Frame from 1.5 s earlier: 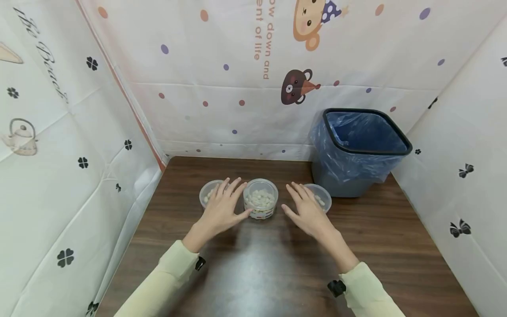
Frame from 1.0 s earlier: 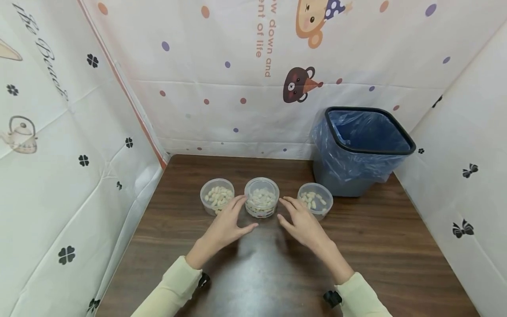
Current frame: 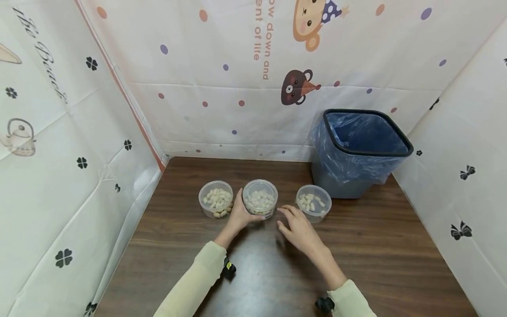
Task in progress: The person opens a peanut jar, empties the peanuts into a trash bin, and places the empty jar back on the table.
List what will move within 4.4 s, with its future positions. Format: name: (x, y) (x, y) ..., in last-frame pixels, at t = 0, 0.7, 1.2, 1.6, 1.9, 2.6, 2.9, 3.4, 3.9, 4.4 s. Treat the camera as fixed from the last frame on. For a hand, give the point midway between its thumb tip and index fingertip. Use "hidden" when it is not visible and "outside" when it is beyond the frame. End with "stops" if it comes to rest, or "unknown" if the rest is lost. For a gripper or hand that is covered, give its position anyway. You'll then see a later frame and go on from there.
round translucent lid: (260, 195) (263, 196) (266, 198) (263, 196) (265, 196) (269, 197) (268, 201) stops
left hand: (253, 204) (260, 202) (262, 204) (259, 203) (259, 202) (263, 201) (263, 202) (267, 204) (261, 204) (263, 206)
right hand: (280, 217) (283, 216) (285, 211) (282, 205) (276, 196) (268, 187) (265, 192) (260, 204) (269, 190) (261, 203)

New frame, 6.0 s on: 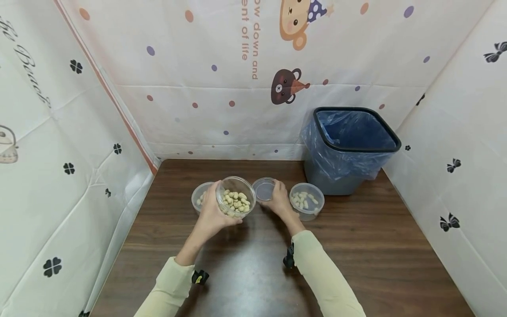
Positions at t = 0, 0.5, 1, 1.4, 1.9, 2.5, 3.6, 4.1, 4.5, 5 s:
clear plastic peanut jar: (235, 198) (236, 198) (241, 197) (242, 198) (245, 197) (253, 195) (292, 163) (316, 135) (332, 116) (333, 114)
left hand: (232, 202) (233, 202) (237, 201) (239, 202) (242, 201) (250, 199) (288, 165) (313, 136) (332, 113) (336, 105)
right hand: (269, 192) (271, 183) (334, 156) (391, 152) (412, 141) (398, 142) stops

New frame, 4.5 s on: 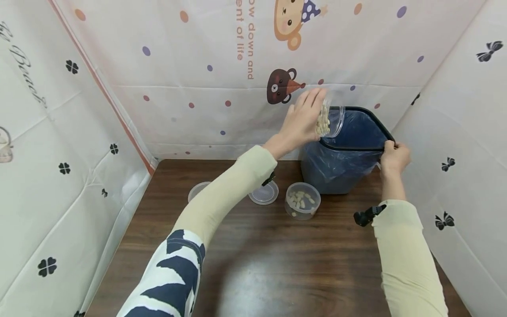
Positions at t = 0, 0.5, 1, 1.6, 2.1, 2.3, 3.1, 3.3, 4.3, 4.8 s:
clear plastic peanut jar: (326, 115) (328, 114) (329, 112) (331, 108) (332, 111) (333, 111) (338, 112) (336, 110) (343, 115) (344, 115)
left hand: (326, 112) (330, 104) (334, 103) (336, 102) (337, 106) (336, 106) (339, 110) (339, 108) (350, 111) (353, 113)

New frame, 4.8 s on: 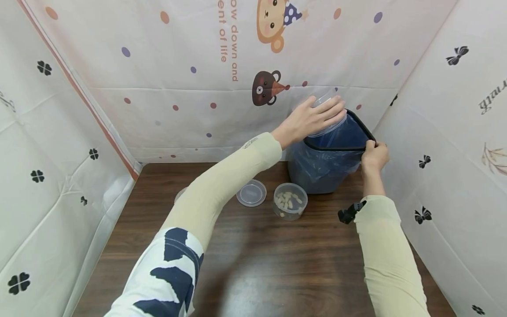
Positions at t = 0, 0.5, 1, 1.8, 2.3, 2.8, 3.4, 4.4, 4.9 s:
clear plastic peanut jar: (326, 116) (329, 114) (283, 109) (250, 201) (233, 205) (233, 186) (232, 179) stops
clear plastic peanut jar: (180, 195) (180, 195) (180, 195) (180, 195) (180, 195) (180, 195) (180, 195) (196, 203) (194, 204)
round translucent lid: (180, 194) (180, 194) (180, 194) (180, 194) (180, 194) (180, 194) (180, 194) (193, 194) (193, 196)
left hand: (335, 114) (331, 110) (279, 110) (247, 203) (232, 207) (231, 188) (229, 181) (199, 196) (190, 204)
right hand: (376, 145) (376, 145) (376, 144) (376, 144) (377, 145) (376, 144) (376, 144) (376, 141) (367, 134)

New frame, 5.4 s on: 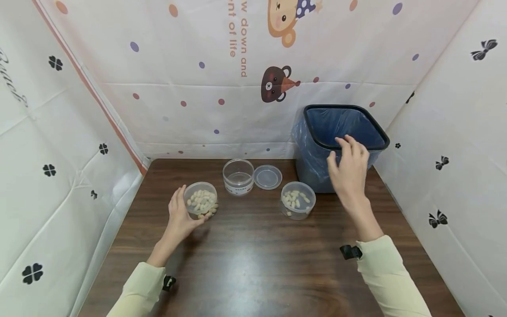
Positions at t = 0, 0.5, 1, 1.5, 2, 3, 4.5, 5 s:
clear plastic peanut jar: (201, 202) (201, 202) (202, 202) (202, 202) (201, 202) (199, 202) (202, 197) (208, 191)
round translucent lid: (200, 196) (201, 197) (202, 196) (202, 196) (201, 197) (198, 197) (202, 189) (210, 188)
left hand: (195, 203) (196, 204) (198, 206) (198, 207) (198, 206) (190, 204) (197, 195) (205, 194)
right hand: (339, 145) (297, 166) (272, 183) (258, 197) (248, 203) (229, 207) (230, 199) (232, 192)

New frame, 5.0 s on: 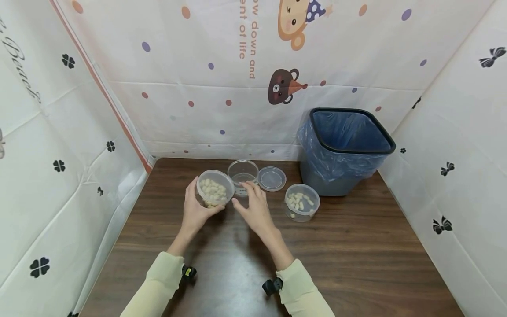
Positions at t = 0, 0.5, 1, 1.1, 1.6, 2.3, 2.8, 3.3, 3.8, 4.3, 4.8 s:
clear plastic peanut jar: (213, 191) (233, 195) (239, 196) (239, 196) (242, 200) (240, 198) (243, 196) (240, 200) (238, 201) (209, 185) (205, 179)
round translucent lid: (215, 188) (239, 191) (250, 195) (251, 195) (250, 200) (247, 197) (252, 196) (246, 199) (244, 200) (241, 211) hidden
left hand: (211, 193) (231, 198) (242, 201) (242, 201) (246, 202) (243, 200) (244, 199) (243, 202) (240, 202) (208, 189) (203, 182)
right hand: (237, 192) (240, 185) (250, 181) (251, 182) (244, 193) (239, 195) (251, 182) (240, 197) (240, 203) (237, 210) (213, 217)

